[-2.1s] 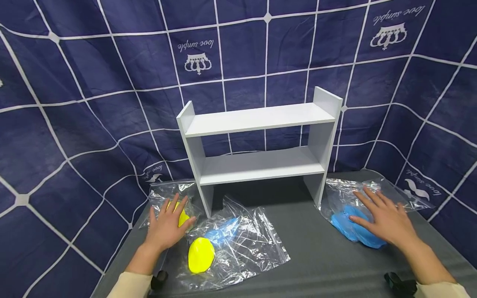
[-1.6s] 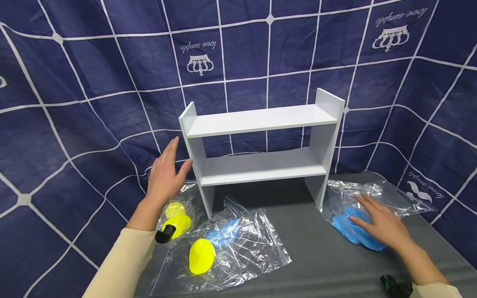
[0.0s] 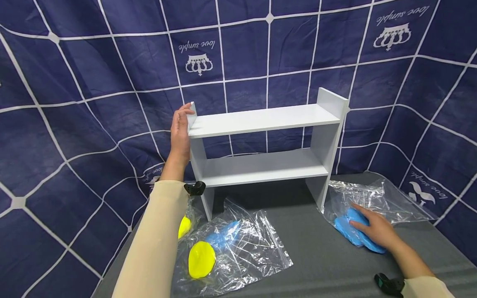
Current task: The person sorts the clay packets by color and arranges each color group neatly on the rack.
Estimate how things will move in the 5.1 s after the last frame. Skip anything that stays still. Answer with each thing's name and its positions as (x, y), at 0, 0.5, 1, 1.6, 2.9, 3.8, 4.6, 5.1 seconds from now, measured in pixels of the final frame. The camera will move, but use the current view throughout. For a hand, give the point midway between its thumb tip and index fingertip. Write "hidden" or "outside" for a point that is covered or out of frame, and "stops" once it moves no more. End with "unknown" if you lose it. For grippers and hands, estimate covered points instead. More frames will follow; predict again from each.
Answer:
blue clay packet in clear bag: (356, 217) (357, 217) (364, 201) (371, 167) (338, 88) (305, 103) (301, 111) (299, 113)
right hand: (352, 217) (352, 218) (359, 201) (366, 166) (334, 83) (300, 100) (297, 105) (301, 109)

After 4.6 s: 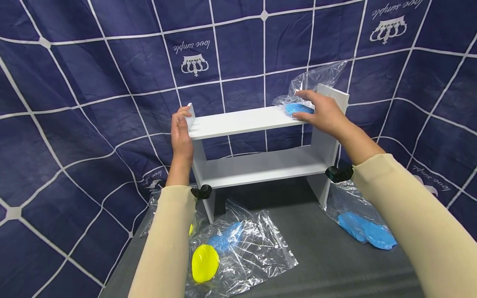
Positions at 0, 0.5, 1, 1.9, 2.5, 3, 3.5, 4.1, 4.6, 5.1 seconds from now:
blue clay packet in clear bag: (379, 237) (379, 237) (379, 237) (379, 237) (379, 237) (379, 237) (376, 233) (376, 233) (379, 227) (389, 209)
right hand: (295, 102) (300, 106) (319, 122) (357, 176) (370, 210) (374, 230) (373, 233) (371, 234) (375, 227) (388, 207)

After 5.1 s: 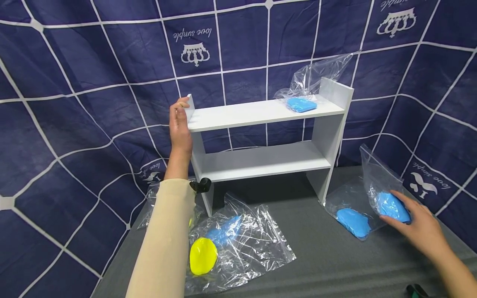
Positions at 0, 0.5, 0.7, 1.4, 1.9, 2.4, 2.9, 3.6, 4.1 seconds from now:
blue clay packet in clear bag: (392, 207) (408, 180) (411, 167) (413, 98) (372, 77) (316, 80) (284, 96) (280, 104) (278, 106)
right hand: (389, 205) (408, 177) (411, 163) (415, 94) (369, 72) (310, 76) (278, 95) (274, 103) (275, 102)

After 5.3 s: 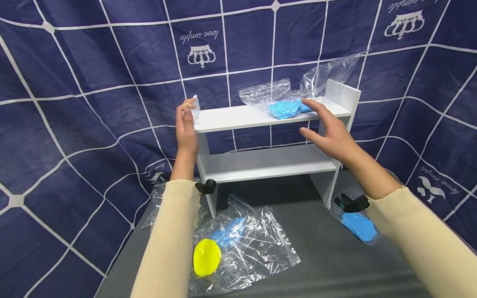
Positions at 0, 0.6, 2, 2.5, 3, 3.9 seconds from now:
blue clay packet in clear bag: (359, 227) (359, 227) (359, 227) (359, 223) (361, 224) (368, 215)
right hand: (301, 113) (339, 150) (360, 220) (358, 225) (358, 225) (367, 217)

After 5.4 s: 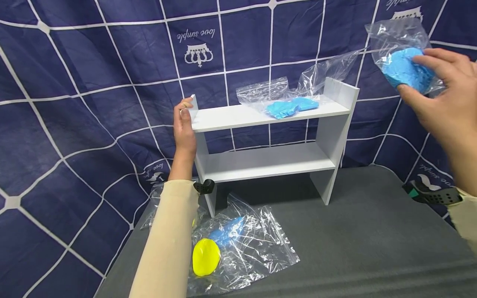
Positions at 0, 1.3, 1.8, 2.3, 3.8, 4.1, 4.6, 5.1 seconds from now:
blue clay packet in clear bag: (407, 70) (255, 91) (256, 110) stops
left hand: (184, 109) (181, 109) (182, 109) (183, 110) (181, 109) (181, 109) (184, 107) (184, 132)
right hand: (413, 69) (254, 91) (253, 106) (252, 108) (342, 76) (345, 82) (345, 86) (346, 85)

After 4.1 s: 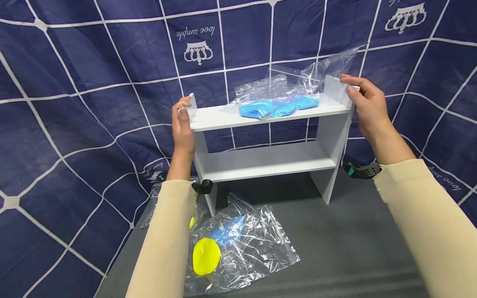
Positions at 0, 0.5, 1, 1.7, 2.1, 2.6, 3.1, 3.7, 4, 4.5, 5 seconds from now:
blue clay packet in crinkled clear bag: (228, 230) (228, 230) (228, 230) (228, 230) (242, 225) (239, 231) (238, 231) (236, 236) (239, 233) (238, 233) (238, 229)
left hand: (181, 108) (183, 106) (184, 131) (256, 210) (248, 225) (236, 236) (234, 236) (240, 227) (241, 232) (240, 233) (241, 219)

